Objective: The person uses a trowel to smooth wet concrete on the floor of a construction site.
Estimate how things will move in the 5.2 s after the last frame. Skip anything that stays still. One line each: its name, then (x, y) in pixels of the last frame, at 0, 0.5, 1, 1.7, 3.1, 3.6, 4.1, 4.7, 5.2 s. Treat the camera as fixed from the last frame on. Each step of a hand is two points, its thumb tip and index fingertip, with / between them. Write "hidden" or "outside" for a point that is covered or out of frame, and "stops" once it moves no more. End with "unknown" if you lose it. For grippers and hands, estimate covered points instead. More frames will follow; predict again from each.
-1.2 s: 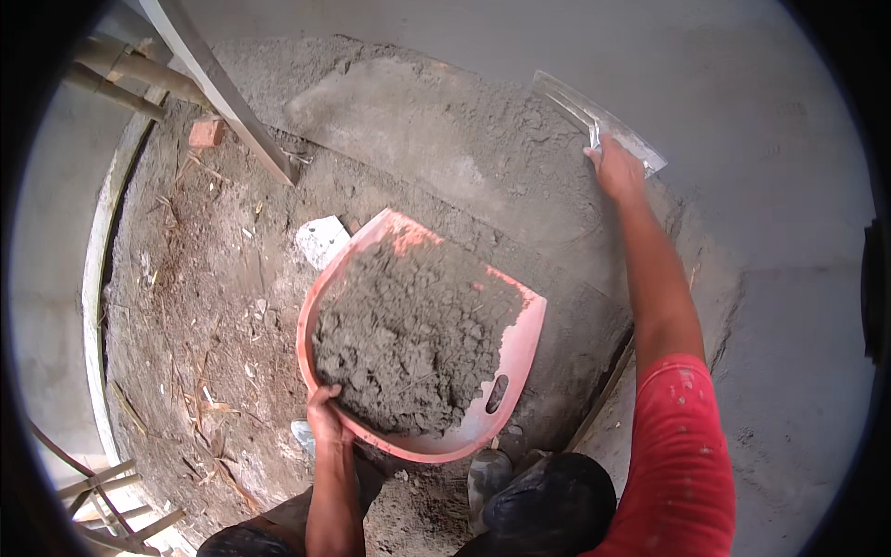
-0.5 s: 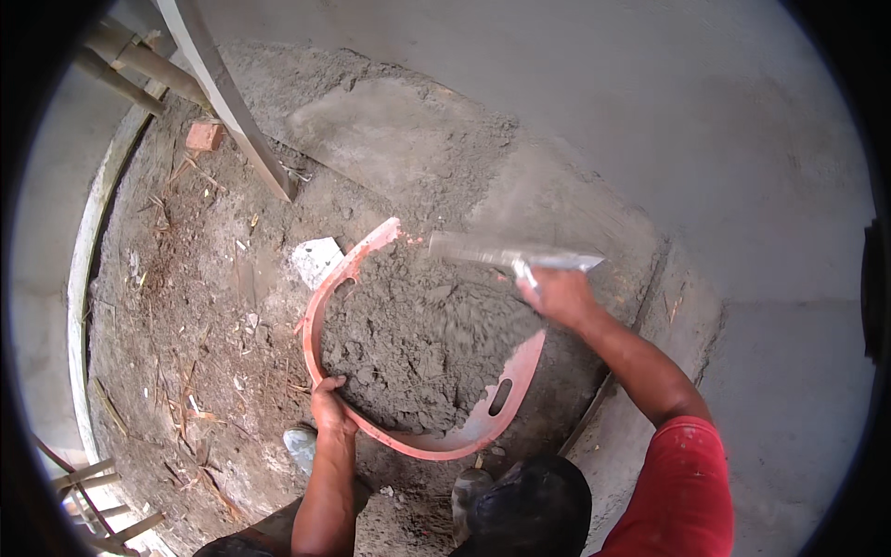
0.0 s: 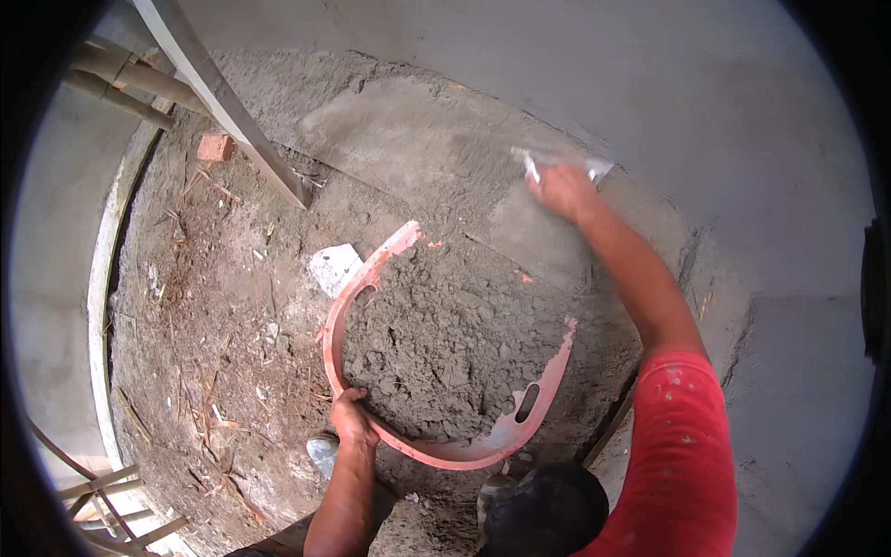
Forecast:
metal finishing trowel: (557, 163) (634, 202) (505, 352) (579, 292) (333, 109) (287, 92) (394, 98) (376, 112) (366, 113)
pink plastic scoop of mortar: (445, 348) (455, 350) (443, 353) (433, 357) (374, 325) stops
left hand: (361, 393)/(356, 379) (360, 391)/(361, 386) (353, 379)/(354, 366) (366, 281)/(357, 276) (298, 249)/(250, 251) (300, 245)/(253, 248) (300, 247)/(250, 247) stops
right hand: (531, 181)/(541, 181) (620, 231)/(630, 234) (505, 375)/(515, 362) (566, 331)/(582, 325) (324, 97)/(354, 104) (281, 72)/(300, 76) (380, 101)/(390, 110) (387, 108)/(381, 127) (381, 108)/(392, 132)

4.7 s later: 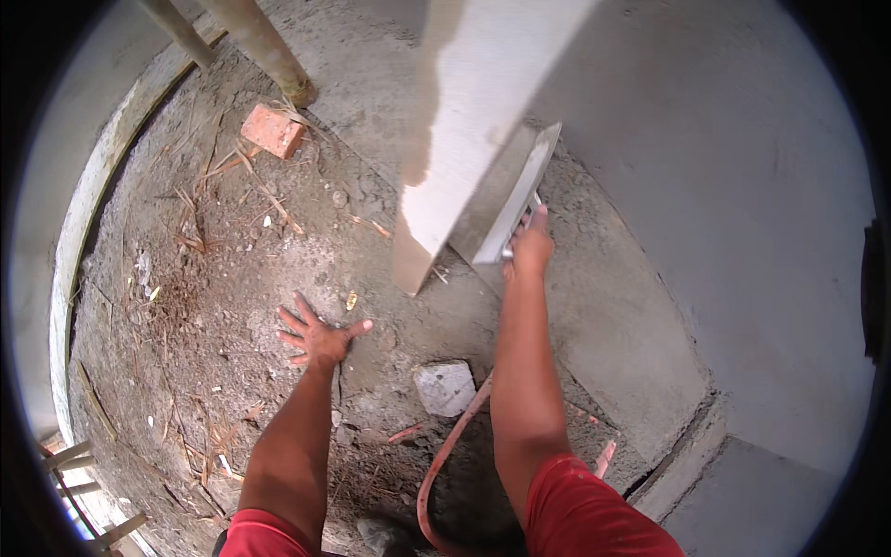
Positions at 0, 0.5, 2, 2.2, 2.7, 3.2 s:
metal finishing trowel: (519, 195) (509, 193) (583, 431) (662, 425) (631, 476) (631, 526)
pink plastic scoop of mortar: (480, 473) (480, 473) (503, 471) (513, 467) (546, 493) (546, 493)
left hand: (371, 328)/(295, 297) (363, 318)/(295, 289) (415, 455)/(402, 445) (425, 448)/(406, 436) (566, 491)/(569, 463) outside
right hand: (540, 205)/(514, 212) (536, 203)/(523, 223) (595, 452)/(603, 436) (645, 444)/(641, 444) (615, 489)/(612, 493) (626, 540)/(622, 538)

